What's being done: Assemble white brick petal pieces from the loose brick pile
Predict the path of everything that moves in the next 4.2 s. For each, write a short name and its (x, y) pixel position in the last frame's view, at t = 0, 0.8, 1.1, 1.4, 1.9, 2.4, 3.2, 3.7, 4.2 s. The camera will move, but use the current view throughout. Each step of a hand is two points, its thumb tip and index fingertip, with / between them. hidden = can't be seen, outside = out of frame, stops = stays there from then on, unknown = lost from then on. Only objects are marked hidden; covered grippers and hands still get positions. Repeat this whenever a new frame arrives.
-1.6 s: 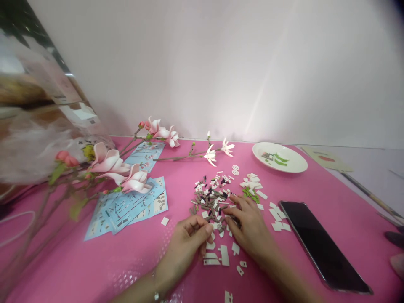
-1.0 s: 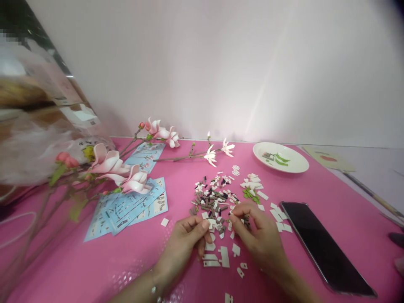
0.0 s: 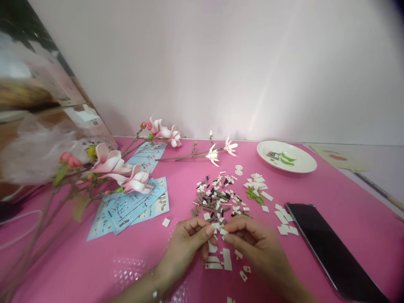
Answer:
white brick petal assembly: (215, 226) (219, 233) (220, 237) (220, 239) (218, 243) (220, 248) (200, 221) (210, 237) (225, 271)
left hand: (215, 225)/(214, 239) (225, 244)/(216, 241) (226, 242)/(217, 241) (226, 245)/(221, 245) (224, 245)/(219, 250) (225, 249)/(222, 255) (200, 217)/(198, 229) (211, 237)/(207, 244) (226, 274)/(219, 277)
right hand: (225, 233)/(225, 233) (223, 237)/(228, 239) (224, 239)/(222, 231) (224, 239)/(219, 238) (220, 244)/(219, 243) (221, 254)/(218, 249) unknown

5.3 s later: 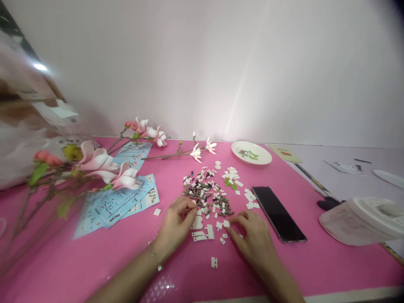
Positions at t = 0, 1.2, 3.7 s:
small white plate brick: (227, 224) (220, 251) hidden
left hand: (196, 210)/(197, 216) (196, 219)/(198, 225) unknown
right hand: (229, 224)/(229, 224) (229, 252)/(221, 254) (245, 245)/(243, 247)

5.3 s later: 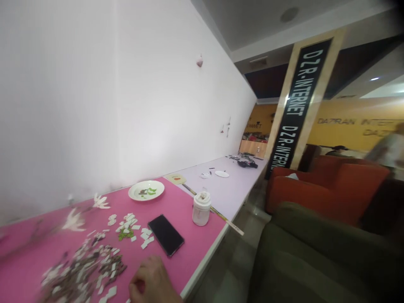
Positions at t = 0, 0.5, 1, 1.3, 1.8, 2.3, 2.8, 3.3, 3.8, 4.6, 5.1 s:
white brick petal assembly: hidden hidden hidden hidden hidden (70, 300) (75, 298) (75, 294) (72, 294) (74, 302) (75, 297)
white curved tile brick: hidden hidden hidden hidden hidden hidden hidden (106, 244) (81, 290) hidden hidden
right hand: (136, 283)/(139, 287) (144, 233)/(143, 233) (136, 219)/(140, 215) (138, 222)/(142, 219) (105, 252)/(105, 254) (122, 247)/(119, 250) (139, 224)/(145, 220) (108, 240)/(112, 246) (81, 284)/(84, 290) (79, 296)/(80, 296) (80, 293)/(80, 294)

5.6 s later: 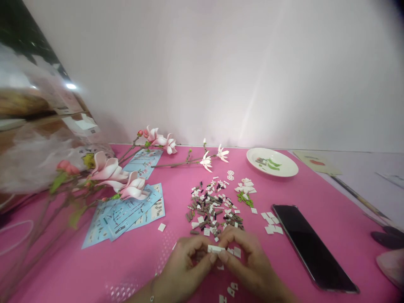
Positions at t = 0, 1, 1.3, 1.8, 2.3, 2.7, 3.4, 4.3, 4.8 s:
white brick petal assembly: (216, 249) (215, 250) (218, 254) (207, 238) (206, 236) (207, 237) (211, 245) (212, 247) (209, 253)
left hand: (219, 253)/(218, 261) (221, 254)/(212, 254) (222, 260)/(212, 258) (210, 237)/(204, 242) (207, 235)/(202, 238) (208, 238)/(204, 240) (213, 245)/(209, 248) (219, 249)/(212, 252) (217, 253)/(212, 265)
right hand: (221, 247)/(223, 256) (220, 251)/(223, 255) (219, 252)/(225, 260) (256, 212)/(252, 217) (243, 207)/(241, 212) (236, 206)/(239, 210) (222, 239)/(224, 238) (217, 246)/(216, 248) (217, 252)/(221, 259)

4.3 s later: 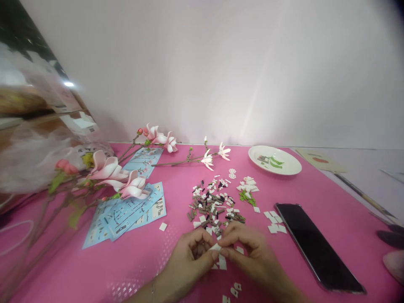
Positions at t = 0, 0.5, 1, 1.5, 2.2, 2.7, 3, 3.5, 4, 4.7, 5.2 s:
white brick petal assembly: (215, 248) (212, 254) (212, 264) (216, 252) (209, 244) (210, 243) (210, 244) (210, 244) (211, 244) (217, 247) (214, 247)
left hand: (222, 250)/(215, 253) (221, 254)/(215, 266) (221, 261)/(215, 274) (219, 247)/(211, 257) (211, 235)/(205, 247) (211, 235)/(206, 247) (211, 236)/(206, 247) (212, 235)/(207, 246) (213, 237)/(208, 248) (225, 253)/(219, 253) (224, 250)/(217, 256)
right hand: (219, 246)/(219, 249) (220, 253)/(224, 260) (223, 262)/(226, 267) (234, 224)/(230, 225) (238, 213)/(233, 213) (238, 215)/(233, 216) (241, 217)/(234, 216) (238, 218)/(233, 217) (236, 215)/(236, 218) (226, 245)/(227, 250) (223, 246)/(226, 246)

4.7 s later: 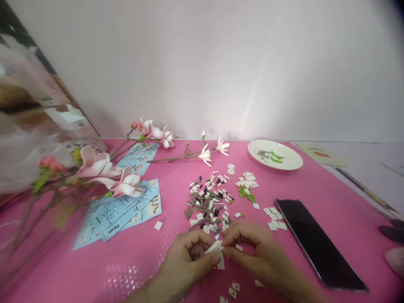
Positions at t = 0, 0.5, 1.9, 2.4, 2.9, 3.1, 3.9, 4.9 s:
white brick petal assembly: (214, 247) (211, 248) (209, 249) (210, 251) (208, 241) (204, 233) (211, 242) (211, 243)
left hand: (223, 254)/(216, 254) (222, 252)/(214, 257) (222, 252)/(214, 256) (220, 257)/(211, 262) (217, 248)/(208, 247) (212, 235)/(204, 237) (216, 243)/(215, 246) (214, 242)/(214, 249)
right hand: (224, 246)/(226, 250) (221, 247)/(224, 247) (221, 248)/(223, 256) (219, 252)/(224, 260) (220, 245)/(222, 255) (222, 237)/(221, 246) (234, 211)/(232, 211) (227, 234)/(226, 241)

